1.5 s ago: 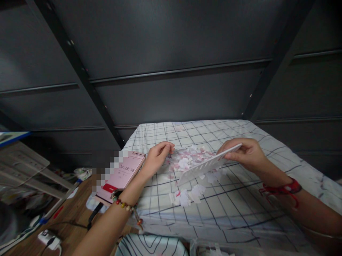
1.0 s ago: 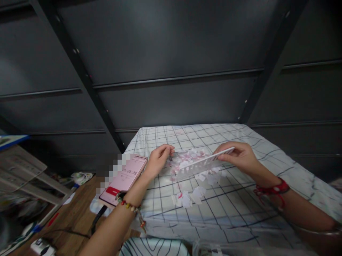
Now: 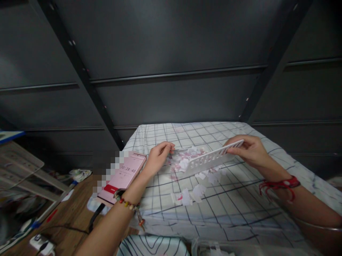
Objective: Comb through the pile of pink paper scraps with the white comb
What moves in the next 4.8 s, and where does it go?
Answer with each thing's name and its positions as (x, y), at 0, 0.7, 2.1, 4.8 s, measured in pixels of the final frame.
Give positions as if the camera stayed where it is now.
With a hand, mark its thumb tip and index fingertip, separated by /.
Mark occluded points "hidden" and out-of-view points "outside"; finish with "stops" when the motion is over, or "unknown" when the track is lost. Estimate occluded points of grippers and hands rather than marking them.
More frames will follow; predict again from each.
white slotted plastic comb: (211, 160) (202, 173) hidden hidden
pile of pink and white paper scraps: (186, 159) (195, 160) stops
left hand: (171, 146)/(175, 148) (173, 149)/(184, 154) (174, 149)/(181, 152) (179, 149)/(183, 151)
right hand: (225, 151)/(226, 149) (217, 166)/(217, 163) (220, 183)/(202, 188) unknown

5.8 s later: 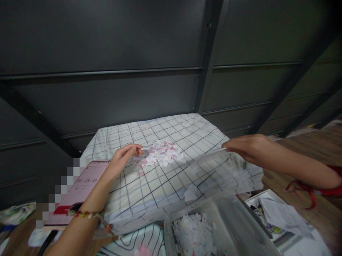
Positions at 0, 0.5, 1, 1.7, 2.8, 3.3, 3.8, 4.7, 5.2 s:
white slotted plastic comb: (208, 159) (206, 161) (187, 160) (198, 164) (199, 151) (196, 152) (199, 155) (204, 187) (174, 152)
left hand: (138, 148)/(143, 150) (139, 148)/(143, 150) (138, 148)/(143, 150) (138, 149)/(144, 151) (153, 166)/(157, 167) (152, 165)/(156, 166) (152, 165)/(156, 166) (153, 166)/(157, 165) (144, 158)/(149, 156)
right hand: (236, 152)/(227, 156) (227, 155)/(221, 159) (211, 154)/(204, 160) (219, 158)/(212, 162) (219, 147)/(213, 149) (218, 145)/(211, 149) (217, 147)/(211, 152) (228, 168)/(216, 174) (186, 142)/(181, 144)

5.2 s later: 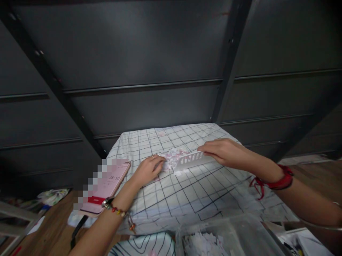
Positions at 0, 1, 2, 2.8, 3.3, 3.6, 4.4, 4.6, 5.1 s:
white slotted plastic comb: (191, 161) (194, 175) (210, 174) (164, 154) (164, 165) (165, 168) (166, 173) (163, 178) (163, 188)
pile of pink and white paper scraps: (174, 158) (174, 158) (174, 158) (172, 162) (163, 162) (161, 162) (160, 163) (161, 164) (160, 171)
left hand: (162, 163)/(166, 162) (165, 168)/(170, 168) (168, 170)/(171, 168) (145, 158)/(147, 155) (145, 159)/(147, 157) (144, 160)/(146, 158) (144, 160)/(146, 159) (144, 161)/(146, 159) (137, 177)/(141, 175)
right hand: (205, 153)/(198, 154) (212, 165)/(204, 168) (230, 168)/(220, 167) (177, 141)/(166, 144) (184, 159)/(173, 161) (186, 160)/(175, 163) (185, 164)/(174, 166) (183, 170)/(171, 172) (186, 182)/(173, 182)

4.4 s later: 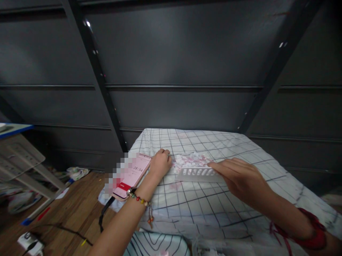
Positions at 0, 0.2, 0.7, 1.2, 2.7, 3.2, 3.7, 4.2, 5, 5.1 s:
white slotted plastic comb: (199, 174) (195, 178) (197, 189) (194, 206) (220, 178) (219, 176) (212, 171) (209, 169) (203, 174) (207, 178)
pile of pink and white paper scraps: (193, 162) (195, 164) (195, 170) (197, 174) (196, 165) (192, 162) stops
left hand: (169, 157)/(170, 155) (169, 157)/(170, 156) (164, 171)/(166, 170) (154, 202)/(161, 189) (177, 190)/(180, 179) (176, 189)/(179, 178) stops
right hand: (223, 169)/(208, 168) (220, 175)/(205, 174) (225, 188)/(208, 185) (228, 208)/(208, 201) (247, 174)/(232, 171) (246, 175)/(232, 172) (242, 172)/(224, 169) (236, 173)/(222, 168) (232, 175)/(218, 174) (233, 176)/(220, 175)

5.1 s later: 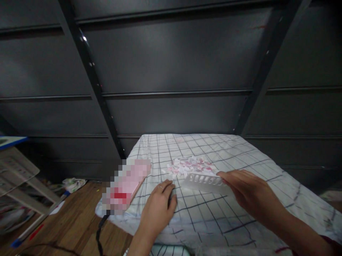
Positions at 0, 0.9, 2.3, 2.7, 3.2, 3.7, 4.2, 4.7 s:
white slotted plastic comb: (204, 183) (212, 194) (217, 157) (176, 149) (173, 163) (198, 139) (209, 145) (212, 150)
pile of pink and white paper scraps: (190, 168) (193, 169) (193, 169) (193, 169) (193, 169) (199, 170) stops
left hand: (172, 195)/(176, 186) (161, 201)/(165, 190) (181, 191)/(185, 184) (166, 183)/(169, 176) (159, 182)/(156, 170) (166, 179)/(164, 168) (177, 151)/(177, 146) (183, 149)/(185, 147)
right hand: (230, 180)/(217, 179) (245, 203)/(226, 191) (235, 154)/(227, 152) (185, 140)/(183, 143) (187, 151)/(183, 156) (212, 132)/(206, 134) (219, 138)/(215, 137) (221, 142)/(215, 141)

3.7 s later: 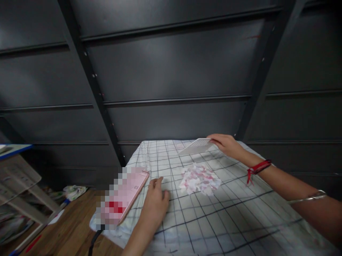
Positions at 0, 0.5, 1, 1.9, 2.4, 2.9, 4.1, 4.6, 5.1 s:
white slotted plastic comb: (197, 146) (208, 153) (211, 159) (235, 165) (240, 176) (242, 173) (242, 171) (240, 170) (240, 172)
left hand: (164, 189)/(163, 177) (176, 159)/(176, 154) (182, 157)/(185, 155) (189, 160)/(192, 160) (190, 160)/(193, 160) (191, 161)/(194, 161) stops
right hand: (210, 140)/(205, 141) (218, 145)/(215, 145) (220, 150)/(214, 149) (237, 153)/(234, 152) (238, 158)/(234, 157) (241, 157)/(237, 156) (241, 157)/(239, 155) (240, 156)/(236, 155) (241, 158)/(238, 157)

